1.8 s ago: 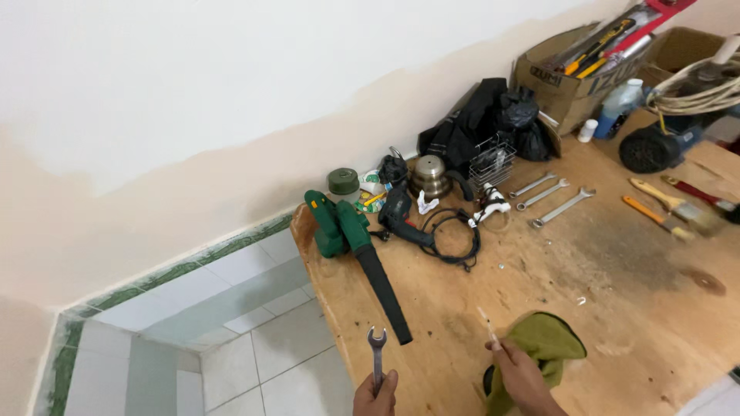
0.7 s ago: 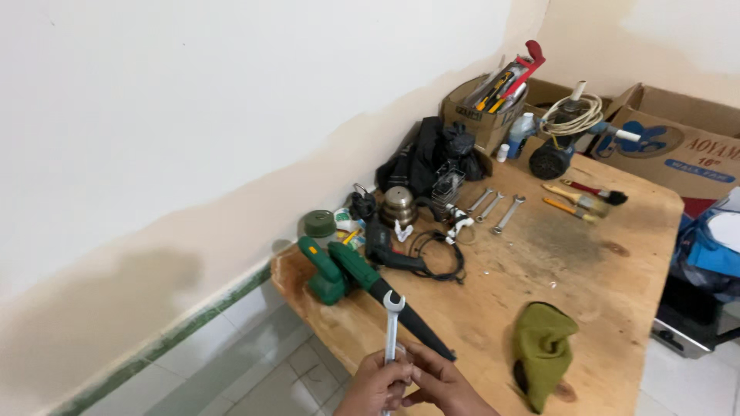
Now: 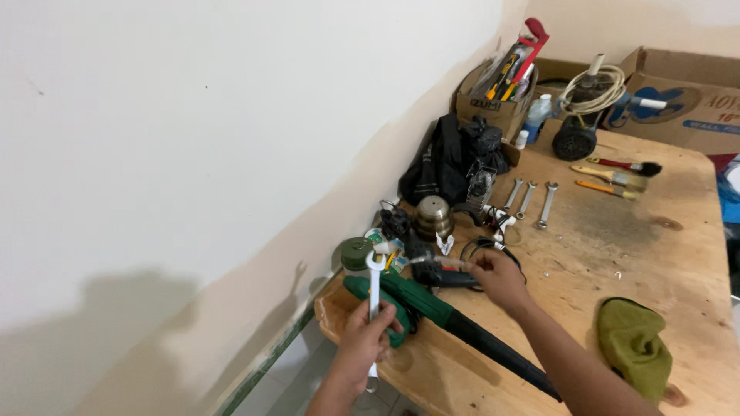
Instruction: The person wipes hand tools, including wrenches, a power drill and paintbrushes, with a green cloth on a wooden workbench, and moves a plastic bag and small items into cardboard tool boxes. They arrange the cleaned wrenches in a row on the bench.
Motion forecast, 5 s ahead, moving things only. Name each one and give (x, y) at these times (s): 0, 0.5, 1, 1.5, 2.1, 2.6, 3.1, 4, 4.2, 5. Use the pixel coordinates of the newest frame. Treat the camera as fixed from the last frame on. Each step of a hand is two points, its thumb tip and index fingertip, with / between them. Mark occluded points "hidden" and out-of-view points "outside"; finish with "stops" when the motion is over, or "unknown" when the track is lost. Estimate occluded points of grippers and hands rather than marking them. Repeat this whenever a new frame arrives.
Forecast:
large silver combination wrench: (373, 314) (324, 258) (336, 238) (329, 245) (378, 212) (495, 250) (567, 292) (664, 334) (695, 347) (724, 375)
olive green cloth: (634, 347) (634, 347) (634, 347) (634, 347) (634, 347) (629, 332) (608, 348) (690, 340) (710, 364) (735, 404)
crumpled white scrap: (445, 244) (435, 242) (412, 224) (379, 220) (362, 236) stops
left hand: (390, 310)/(390, 316) (335, 246)/(339, 254) (345, 223)/(351, 231) (338, 232)/(343, 239) (380, 207)/(388, 216) (502, 241)/(508, 240) (573, 290)/(573, 277) (680, 343)/(682, 340) (673, 346)/(687, 340) (699, 366)/(668, 364)
right hand: (468, 268)/(472, 271) (433, 246)/(435, 244) (413, 222)/(416, 219) (381, 223)/(381, 221) (467, 246)/(474, 243) (635, 364)/(656, 357) (649, 351)/(643, 342) (715, 327)/(719, 322) outside outside

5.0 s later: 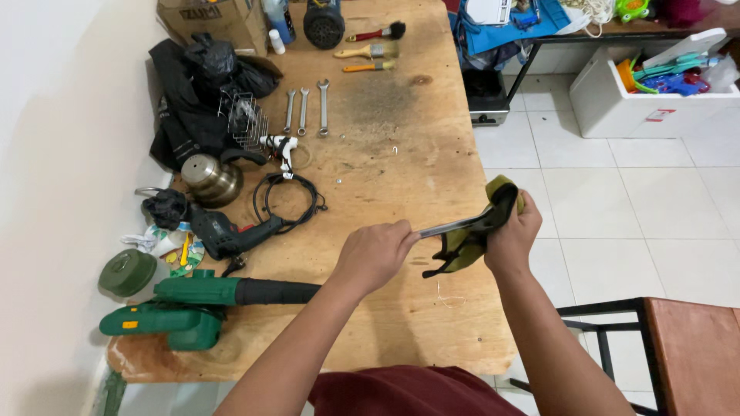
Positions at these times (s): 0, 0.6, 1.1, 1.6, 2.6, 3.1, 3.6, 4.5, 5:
large silver combination wrench: (437, 230) (403, 250) (413, 256) (423, 256) (415, 242) (405, 239) (416, 241) (413, 251) (427, 245)
olive green cloth: (480, 228) (448, 257) (457, 257) (457, 263) (440, 251) (436, 245) (446, 235) (443, 243) (455, 252)
left hand: (418, 233)/(403, 241) (405, 260)/(387, 262) (406, 259)/(395, 263) (417, 265)/(400, 265) (408, 249)/(389, 250) (403, 246)/(384, 249) (412, 246)/(395, 250) (414, 260)/(399, 259) (402, 260)/(400, 271)
right hand: (508, 189)/(499, 194) (448, 223)/(447, 224) (468, 222)/(469, 214) (477, 216)/(462, 220) (459, 222)/(453, 216) (439, 232)/(446, 218) (462, 221)/(464, 206) (451, 220)/(447, 219) (484, 211)/(459, 218)

